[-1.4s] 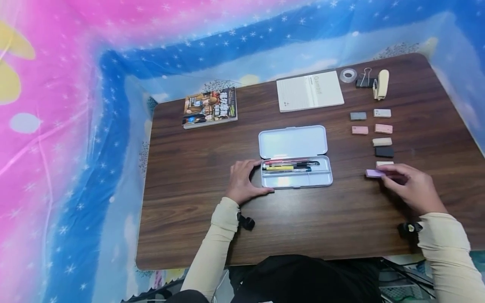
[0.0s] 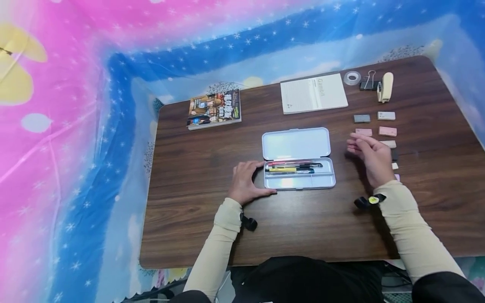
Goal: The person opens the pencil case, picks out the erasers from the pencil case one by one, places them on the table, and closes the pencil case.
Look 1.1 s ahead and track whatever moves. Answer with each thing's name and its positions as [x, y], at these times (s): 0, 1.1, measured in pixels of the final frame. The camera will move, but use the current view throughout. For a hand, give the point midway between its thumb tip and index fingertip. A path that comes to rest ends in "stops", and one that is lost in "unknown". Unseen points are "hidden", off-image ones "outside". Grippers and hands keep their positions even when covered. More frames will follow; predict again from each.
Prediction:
white hinged pencil case: [298, 159] [299, 171]
right hand: [343, 138] [330, 149]

